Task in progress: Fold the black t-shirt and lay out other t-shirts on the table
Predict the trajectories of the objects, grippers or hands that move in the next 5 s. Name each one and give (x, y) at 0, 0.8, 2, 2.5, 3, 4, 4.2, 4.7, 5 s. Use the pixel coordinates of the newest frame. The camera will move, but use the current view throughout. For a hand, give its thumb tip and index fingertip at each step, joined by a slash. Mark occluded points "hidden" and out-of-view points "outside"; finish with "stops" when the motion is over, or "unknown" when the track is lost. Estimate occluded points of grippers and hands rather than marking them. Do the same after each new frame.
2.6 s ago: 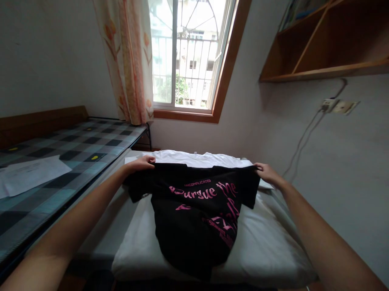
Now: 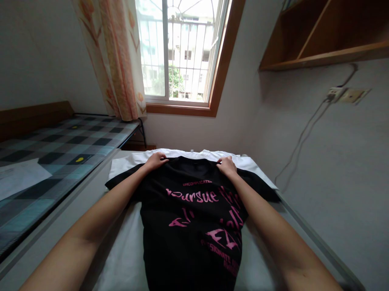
black t-shirt with pink lettering: (192, 218) (192, 209) (190, 203) (189, 204) (189, 206) (189, 207) (189, 207) stops
left hand: (169, 160)/(168, 161) (166, 151)/(163, 153) (144, 152)/(143, 155) (131, 157)/(127, 161) (137, 151)/(133, 147) (169, 166)/(167, 159) stops
right hand: (218, 164)/(217, 163) (208, 154)/(208, 152) (203, 153)/(210, 148) (203, 153)/(210, 149) (203, 153)/(209, 149) (238, 163)/(243, 165) (245, 168)/(248, 169) (260, 144)/(262, 144) (255, 160)/(262, 164)

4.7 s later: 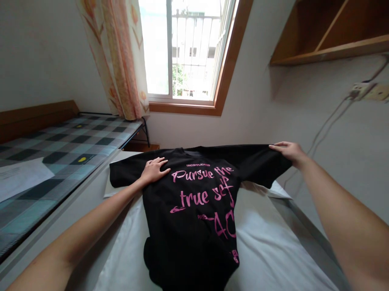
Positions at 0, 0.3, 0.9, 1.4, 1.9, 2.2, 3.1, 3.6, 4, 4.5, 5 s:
right hand: (271, 147)/(273, 148) (265, 165)/(273, 169) (283, 154)/(282, 153) (275, 163)/(283, 163) (218, 155)/(216, 156) (209, 154)/(208, 153) (211, 178)/(210, 173) (213, 180)/(211, 175) stops

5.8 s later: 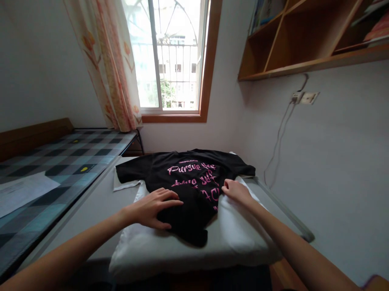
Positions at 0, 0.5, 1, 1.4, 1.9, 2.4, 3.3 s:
black t-shirt with pink lettering: (187, 192) (187, 190) (182, 195) (180, 188) (196, 217) (196, 215) (196, 210)
left hand: (170, 227)/(184, 204) (170, 200)/(174, 204) (145, 208)/(148, 206) (121, 191)/(126, 184) (120, 252)/(120, 255) unknown
right hand: (224, 187)/(225, 190) (210, 191)/(211, 202) (202, 189)/(200, 184) (226, 175)/(218, 178) (263, 223)/(263, 216) (276, 236)/(273, 229) (241, 190)/(244, 191)

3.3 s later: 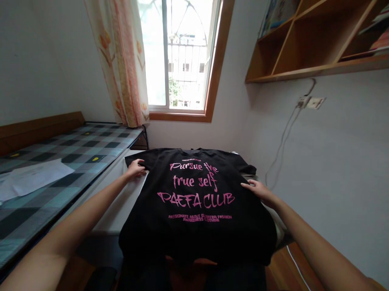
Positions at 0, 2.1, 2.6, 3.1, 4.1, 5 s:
left hand: (148, 168)/(145, 162) (156, 171)/(159, 169) (156, 172)/(159, 169) (156, 171)/(159, 169) (147, 186)/(137, 192) (140, 208)/(139, 209)
right hand: (239, 185)/(242, 186) (244, 159)/(244, 158) unknown

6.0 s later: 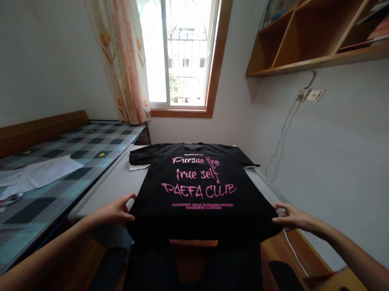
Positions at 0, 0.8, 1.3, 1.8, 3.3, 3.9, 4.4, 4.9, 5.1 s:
left hand: (137, 218)/(138, 201) (169, 172)/(168, 165) (143, 166)/(149, 161) (142, 160)/(140, 163) (160, 153)/(159, 151) (154, 153)/(152, 152) (149, 173)/(158, 165) (152, 164)/(155, 163) (154, 161)/(158, 161)
right hand: (270, 217)/(274, 214) (211, 165)/(211, 163) (210, 160)/(211, 158) (211, 161)/(211, 158) (222, 159)/(222, 155) unknown

